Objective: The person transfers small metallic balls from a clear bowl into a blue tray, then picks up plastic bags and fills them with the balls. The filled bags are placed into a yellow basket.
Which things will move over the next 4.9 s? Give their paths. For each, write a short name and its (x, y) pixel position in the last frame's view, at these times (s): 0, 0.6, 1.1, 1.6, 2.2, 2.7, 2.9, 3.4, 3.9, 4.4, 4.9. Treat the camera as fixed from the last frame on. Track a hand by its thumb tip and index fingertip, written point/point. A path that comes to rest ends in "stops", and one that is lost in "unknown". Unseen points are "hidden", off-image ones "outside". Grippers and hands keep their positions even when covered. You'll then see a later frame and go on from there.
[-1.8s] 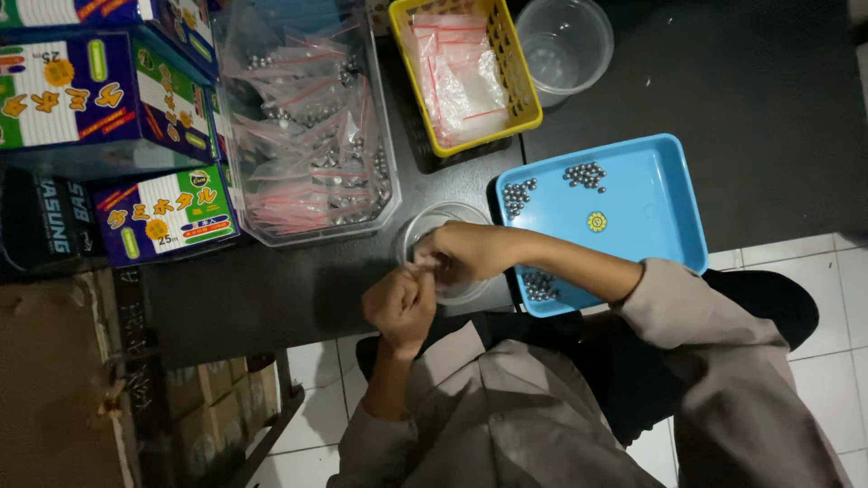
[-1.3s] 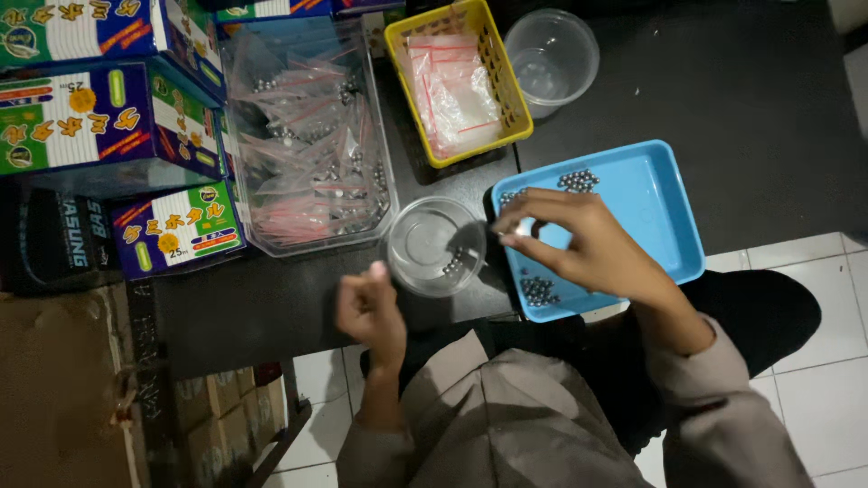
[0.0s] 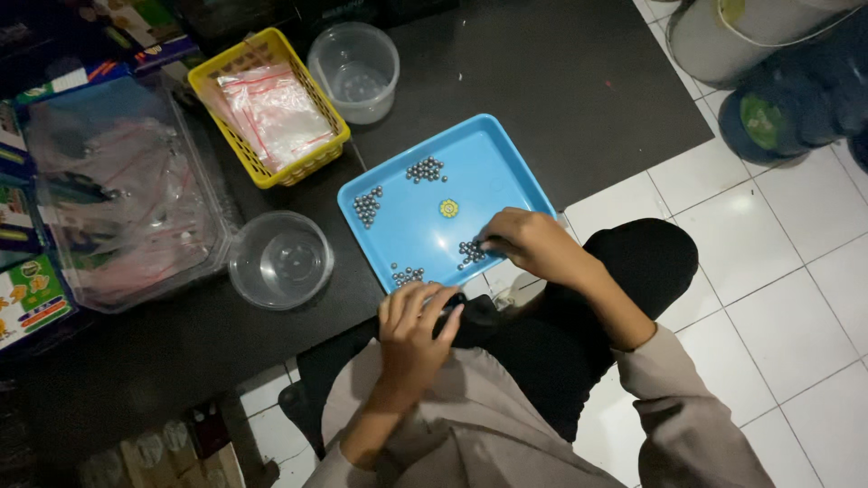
clear round plastic bowl: (281, 260) (281, 260) (281, 260) (283, 248) (439, 89) (440, 63) stops
left hand: (462, 308)/(456, 289) (433, 298)/(442, 296) (323, 314)/(284, 295) (295, 296)/(283, 294) (354, 258)/(342, 276) (369, 245)/(357, 266) (366, 246)/(356, 256) (310, 257)/(304, 259) (293, 132)/(297, 126) (261, 134)/(267, 143) (350, 216)/(338, 213)
right hand: (482, 247)/(487, 243) (482, 253)/(486, 251) (463, 242)/(455, 232) (373, 277)/(329, 268) (465, 137)/(459, 131) (462, 96)/(461, 89) (484, 103)/(451, 80) (447, 210)/(434, 197) (365, 250)/(350, 239) (424, 242)/(413, 231) (365, 232)/(344, 187)

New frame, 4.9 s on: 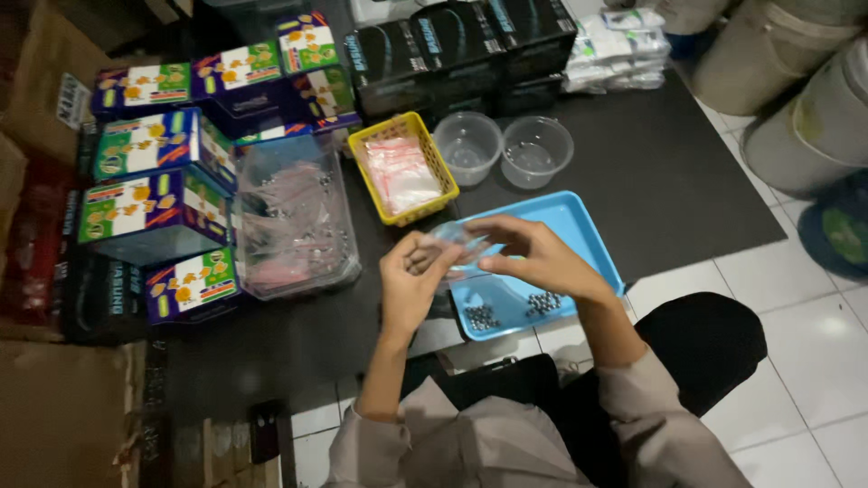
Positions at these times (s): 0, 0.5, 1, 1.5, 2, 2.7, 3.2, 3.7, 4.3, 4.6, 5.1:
small clear zip bag: (450, 248) (472, 289) (498, 307) (509, 305) (514, 303) (511, 310) (513, 309) (516, 304) (511, 293) (505, 296) (525, 297)
left hand: (464, 251)/(454, 248) (476, 293)/(453, 299) (534, 333)/(513, 285) (526, 309)/(504, 300) (527, 315)/(513, 293) (543, 308)/(520, 302) (545, 310)/(524, 302) (540, 310)/(520, 295) (535, 285)/(520, 287) (488, 276)/(502, 279) (546, 303)/(532, 288)
right hand: (479, 262)/(465, 228) (500, 292)/(502, 289) (497, 322)/(516, 324) (518, 305)/(524, 298) (534, 299)/(533, 304) (565, 302)/(556, 295) (564, 301)/(560, 293) (554, 282)/(550, 280) (551, 302)/(552, 297) (549, 300)/(551, 298) (555, 288)/(554, 278)

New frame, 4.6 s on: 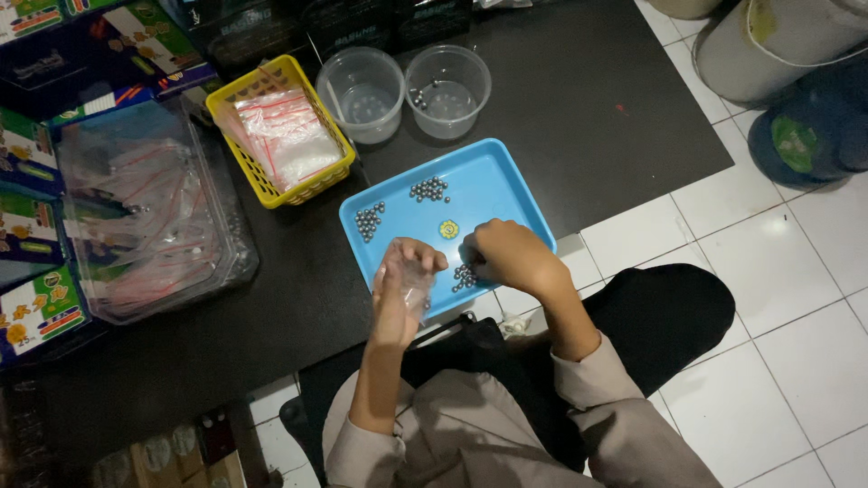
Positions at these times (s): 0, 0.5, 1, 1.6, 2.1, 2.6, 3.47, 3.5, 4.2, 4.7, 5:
small clear zip bag: (414, 282) (445, 274) (439, 271) (435, 271) (437, 271) (440, 271) (425, 268) (425, 268) (439, 270) (434, 267) (430, 265)
left hand: (389, 262)/(411, 260) (470, 277)/(451, 264) (473, 265)/(447, 266) (467, 260)/(445, 263) (466, 260)/(444, 264) (466, 271)/(450, 260) (448, 250)/(432, 261) (448, 250)/(432, 261) (464, 272)/(453, 258) (462, 255)/(445, 259) (455, 251)/(439, 262)
right hand: (476, 270)/(479, 267) (460, 274)/(455, 263) (513, 270)/(506, 261) (490, 277)/(489, 271) (480, 249)/(483, 248) (459, 262)/(450, 250) (470, 280)/(472, 271) (471, 280)/(473, 271) (448, 273)/(449, 272) (503, 273)/(495, 260) (487, 279)/(482, 275)

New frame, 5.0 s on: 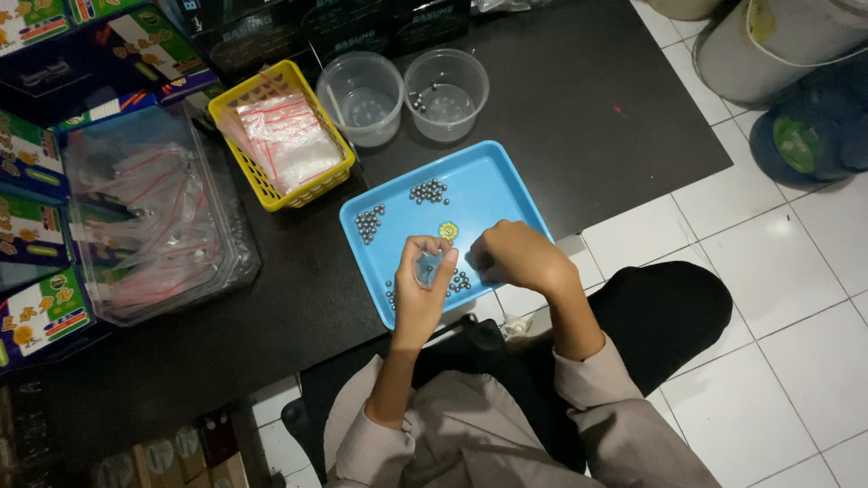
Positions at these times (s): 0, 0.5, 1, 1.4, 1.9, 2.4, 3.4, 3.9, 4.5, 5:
bunch of small metal balls: (458, 282) (458, 282) (458, 282) (458, 282) (458, 282) (458, 282) (458, 282) (446, 280) (434, 279) (413, 275)
right hand: (486, 279)/(482, 275) (485, 282)/(480, 278) (476, 246)/(470, 238) (459, 254)/(456, 234) (478, 279)/(472, 270) (469, 272)/(468, 265) (470, 289)/(474, 281) (477, 275)/(475, 272) (451, 253)/(445, 238) (463, 286)/(463, 277)

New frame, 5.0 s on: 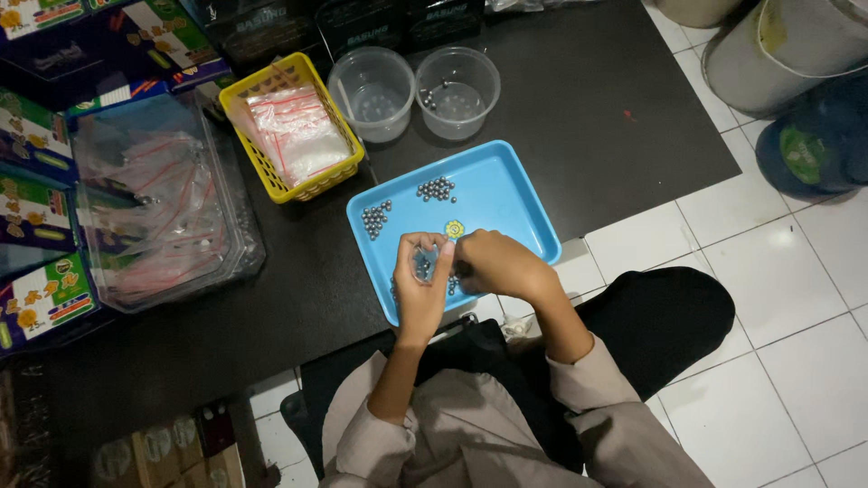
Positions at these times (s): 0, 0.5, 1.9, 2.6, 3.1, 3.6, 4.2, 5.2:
small clear zip bag: (425, 262) (429, 263) (440, 261) (413, 260) (423, 260) (442, 260) (442, 250) (468, 267)
bunch of small metal balls: (423, 267) (427, 269) (437, 269) (412, 267) (420, 267) (439, 270) (459, 271) hidden
left hand: (450, 244)/(433, 258) (452, 247)/(438, 258) (465, 252)/(447, 257) (435, 240)/(419, 256) (451, 244)/(431, 252) (470, 258)/(452, 245) (422, 224)/(447, 176) (475, 261)/(486, 259)
right hand: (467, 283)/(467, 274) (472, 232)/(474, 222) (469, 245)/(463, 234) (449, 295)/(457, 286) (464, 249)/(462, 244) (454, 245)/(447, 232) (475, 267)/(459, 197) (486, 260)/(485, 255)

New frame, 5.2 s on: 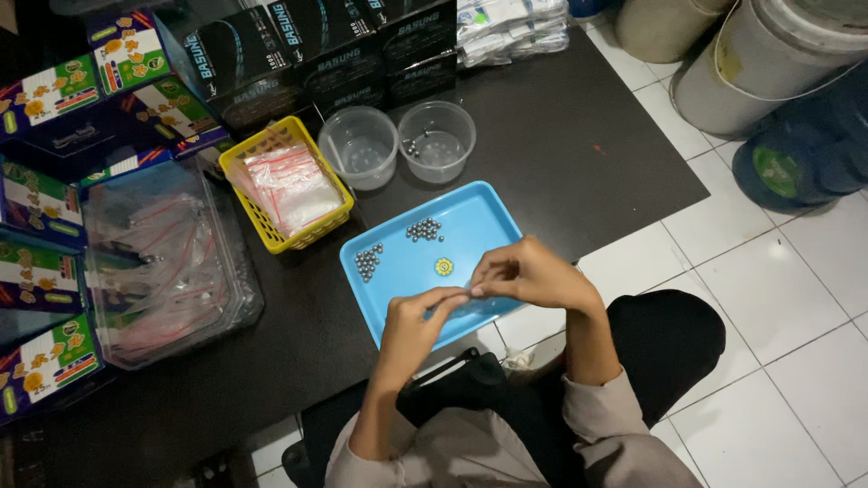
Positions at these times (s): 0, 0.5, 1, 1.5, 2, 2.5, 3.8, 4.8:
small clear zip bag: (456, 304) (461, 308) (466, 308) (444, 316) (186, 318) (54, 247) (158, 208) hidden
left hand: (462, 297)/(473, 294) (468, 305)/(472, 302) (458, 311)/(461, 308) (419, 319)/(422, 319) (165, 340)/(173, 337) (28, 259)/(20, 254) (151, 228)/(151, 222) (216, 231)/(219, 220)
right hand: (473, 295)/(470, 291) (476, 303)/(472, 300) (481, 297)/(476, 293) (458, 300)/(461, 306) (228, 283)/(226, 288) (69, 203)/(64, 199) (161, 170)/(149, 172) (329, 211)/(330, 203)

